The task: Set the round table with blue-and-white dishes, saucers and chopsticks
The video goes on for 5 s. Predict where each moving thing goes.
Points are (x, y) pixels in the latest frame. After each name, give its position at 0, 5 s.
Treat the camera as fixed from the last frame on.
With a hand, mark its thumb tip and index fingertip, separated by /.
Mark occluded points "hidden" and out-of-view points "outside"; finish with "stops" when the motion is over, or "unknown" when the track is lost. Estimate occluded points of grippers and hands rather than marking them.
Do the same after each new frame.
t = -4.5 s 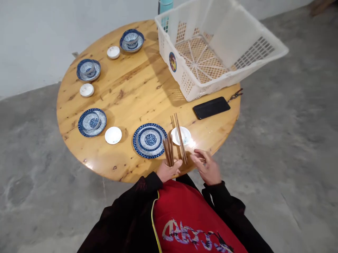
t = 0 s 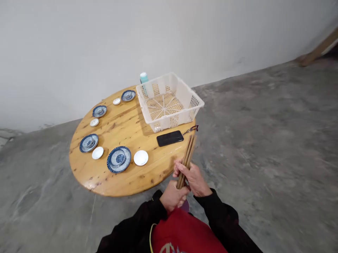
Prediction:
bundle of wooden chopsticks: (185, 162) (177, 113)
left hand: (195, 189)/(184, 194) (136, 174)/(139, 177)
right hand: (177, 164)/(178, 167) (177, 153)/(178, 152)

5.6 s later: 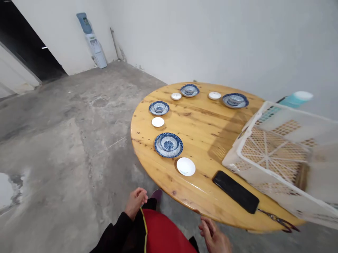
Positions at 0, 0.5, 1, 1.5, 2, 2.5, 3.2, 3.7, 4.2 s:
right hand: (202, 223)/(200, 221) (170, 229)/(170, 231) (131, 185)/(130, 186) (116, 158)/(116, 159) (114, 124)/(114, 126) (120, 104)/(120, 105) (134, 90)/(134, 91) (146, 82)/(146, 83) (159, 71)/(159, 72)

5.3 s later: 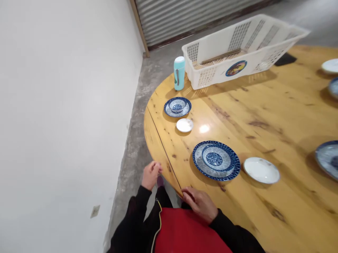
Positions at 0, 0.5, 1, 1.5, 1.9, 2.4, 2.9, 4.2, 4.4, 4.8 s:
blue-and-white bowl: (177, 106) (177, 106) (180, 103) (204, 133) (219, 155) (217, 156) (215, 153) (187, 181) (190, 195) (224, 231)
blue-and-white bowl: (216, 158) (216, 158) (216, 158) (216, 158) (215, 157) (213, 156) (211, 155) (185, 182) hidden hidden
left hand: (160, 163)/(162, 167) (167, 107)/(167, 111) (172, 103)/(173, 105) (190, 124)/(190, 127) (205, 143)/(208, 142) (206, 145)/(209, 140) (210, 144)/(209, 146) (178, 173)/(182, 174) (180, 184)/(185, 185) (215, 218)/(218, 220)
right hand: (184, 193)/(180, 195) (177, 171)/(177, 172) (178, 161)/(176, 162) (216, 145)/(215, 146) (230, 159)/(231, 161) (230, 163)/(240, 162) (224, 158)/(221, 161) (197, 192)/(192, 188) (197, 207)/(193, 203) outside/(228, 248)

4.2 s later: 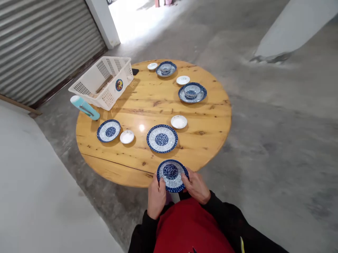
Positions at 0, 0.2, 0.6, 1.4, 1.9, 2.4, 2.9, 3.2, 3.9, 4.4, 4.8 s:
blue-and-white bowl: (172, 175) (183, 183) (218, 176) (281, 123) (223, 82) (199, 80) (194, 86) (194, 87) (195, 87) (219, 83) (244, 60)
blue-and-white bowl: (192, 91) (192, 91) (192, 91) (192, 91) (192, 91) (192, 91) (194, 91) (195, 91) (197, 91) (220, 85) hidden
left hand: (162, 177)/(165, 174) (171, 183)/(174, 179) (203, 174)/(205, 173) (265, 127)/(258, 128) (214, 89)/(211, 93) (191, 85)/(188, 87) (193, 90)/(183, 92) (192, 91)/(183, 93) (191, 91)/(187, 95) (213, 88)/(206, 91) (239, 64)/(231, 69)
right hand: (182, 173)/(179, 175) (193, 182)/(190, 183) (227, 178)/(223, 180) (290, 123)/(285, 130) (230, 80)/(233, 84) (204, 80)/(207, 81) (200, 84)/(195, 85) (199, 85)/(194, 84) (199, 85)/(199, 89) (223, 79)/(220, 86) (248, 57)/(243, 66)

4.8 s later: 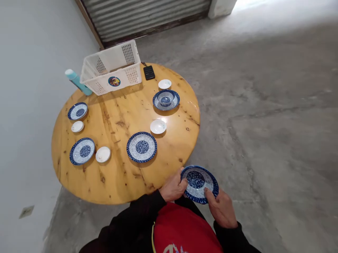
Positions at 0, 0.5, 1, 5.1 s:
blue-and-white bowl: (199, 183) (226, 166) (207, 117) (207, 71)
blue-and-white bowl: (166, 98) (166, 98) (166, 98) (209, 71)
left hand: (186, 180)/(187, 173) (215, 164)/(209, 159) (197, 118)/(193, 121) unknown
right hand: (206, 187)/(203, 186) (233, 166)/(228, 170) (211, 116)/(211, 122) (212, 65)/(200, 71)

